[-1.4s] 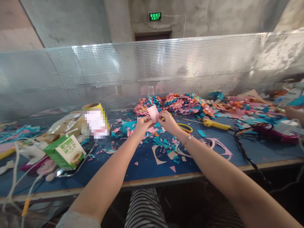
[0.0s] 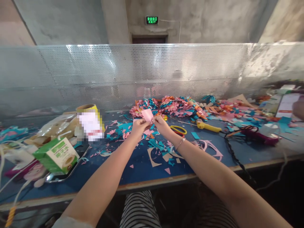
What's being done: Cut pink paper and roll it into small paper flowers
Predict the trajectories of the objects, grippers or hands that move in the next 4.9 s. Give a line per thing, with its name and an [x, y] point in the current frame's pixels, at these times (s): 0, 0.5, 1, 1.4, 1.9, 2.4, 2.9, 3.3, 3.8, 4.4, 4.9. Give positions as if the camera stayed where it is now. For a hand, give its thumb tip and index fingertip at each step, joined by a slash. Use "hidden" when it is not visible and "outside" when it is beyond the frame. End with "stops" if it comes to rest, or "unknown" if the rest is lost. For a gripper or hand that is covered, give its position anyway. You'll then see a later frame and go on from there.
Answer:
small pink paper square: [147, 115] [146, 117] [143, 117] [145, 118] [151, 120] [141, 114] [141, 127] [151, 119] [146, 119] [147, 120] [149, 123]
left hand: [152, 122]/[151, 121] [149, 123]/[147, 122] [141, 121]/[140, 122] [142, 122]/[142, 123] [146, 123]/[147, 124] [139, 118]/[138, 117] [149, 121]/[146, 129] [145, 119]/[147, 120] [147, 120]/[147, 120] [147, 119]/[148, 121] [152, 123]/[152, 120]
right hand: [153, 119]/[154, 122] [158, 112]/[158, 114] [173, 110]/[172, 113] [159, 118]/[158, 119] [159, 116]/[158, 119] [163, 122]/[163, 118] [152, 119]/[149, 117] [156, 116]/[156, 116] [152, 121]/[146, 119] [152, 121]/[150, 119] [153, 118]/[153, 119]

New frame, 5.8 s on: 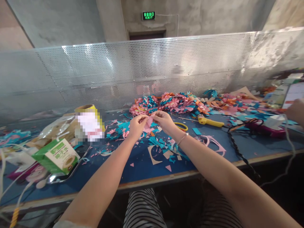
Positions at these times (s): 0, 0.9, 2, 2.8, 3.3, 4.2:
small pink paper square: [150, 120] [150, 120] [151, 122] [147, 126] [144, 123] [146, 120]
left hand: [148, 118]/[150, 117] [148, 119]/[151, 117] [149, 120]/[150, 119] [147, 122]/[147, 120] [143, 118]/[143, 117] [145, 120]/[139, 116]
right hand: [151, 116]/[153, 116] [154, 114]/[155, 116] [149, 119]/[152, 125] [146, 128]/[151, 130] [148, 128]/[149, 130] [147, 127]/[153, 127]

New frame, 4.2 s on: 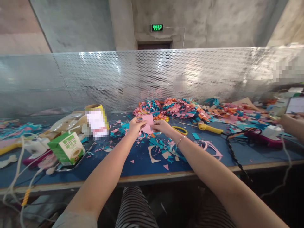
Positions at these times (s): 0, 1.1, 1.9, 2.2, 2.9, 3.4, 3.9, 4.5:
small pink paper square: [148, 121] [148, 121] [148, 118] [144, 117] [137, 113] [139, 112] [143, 113] [144, 113]
red-handled scissors: hidden hidden hidden [173, 134] [161, 119] [156, 124] stops
left hand: [147, 121]/[142, 117] [148, 120]/[146, 121] [149, 121]/[146, 121] [145, 120]/[142, 119] [140, 117]/[138, 117] [141, 114]/[139, 117] [145, 115]/[143, 119] [145, 116]/[143, 119]
right hand: [148, 127]/[154, 128] [148, 130]/[150, 129] [152, 126]/[157, 125] [170, 132]/[172, 131] [161, 122]/[166, 120] [154, 128]/[155, 128] stops

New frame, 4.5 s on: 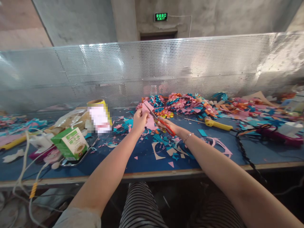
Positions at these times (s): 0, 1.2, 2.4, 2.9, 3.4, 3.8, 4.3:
small pink paper square: [147, 108] [145, 107] [148, 110] [151, 112] [148, 116] [147, 117] [153, 118]
red-handled scissors: [160, 120] [157, 121] [156, 119] [158, 120] [163, 124] [166, 127] [166, 127]
left hand: [148, 111]/[146, 114] [144, 108]/[144, 115] [148, 111]/[146, 117] [151, 113]/[149, 119] [148, 115]/[148, 115] [149, 117]/[148, 117] [155, 118]/[153, 118]

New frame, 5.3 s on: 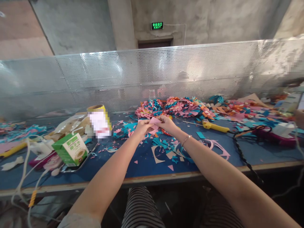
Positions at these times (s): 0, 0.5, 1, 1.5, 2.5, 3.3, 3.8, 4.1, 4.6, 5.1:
right hand: [155, 124]/[157, 122] [159, 119]/[157, 118] [157, 120]/[158, 118] [156, 120]/[156, 117] [157, 120]/[156, 118] [157, 118]/[156, 119] [157, 118]/[158, 118] stops

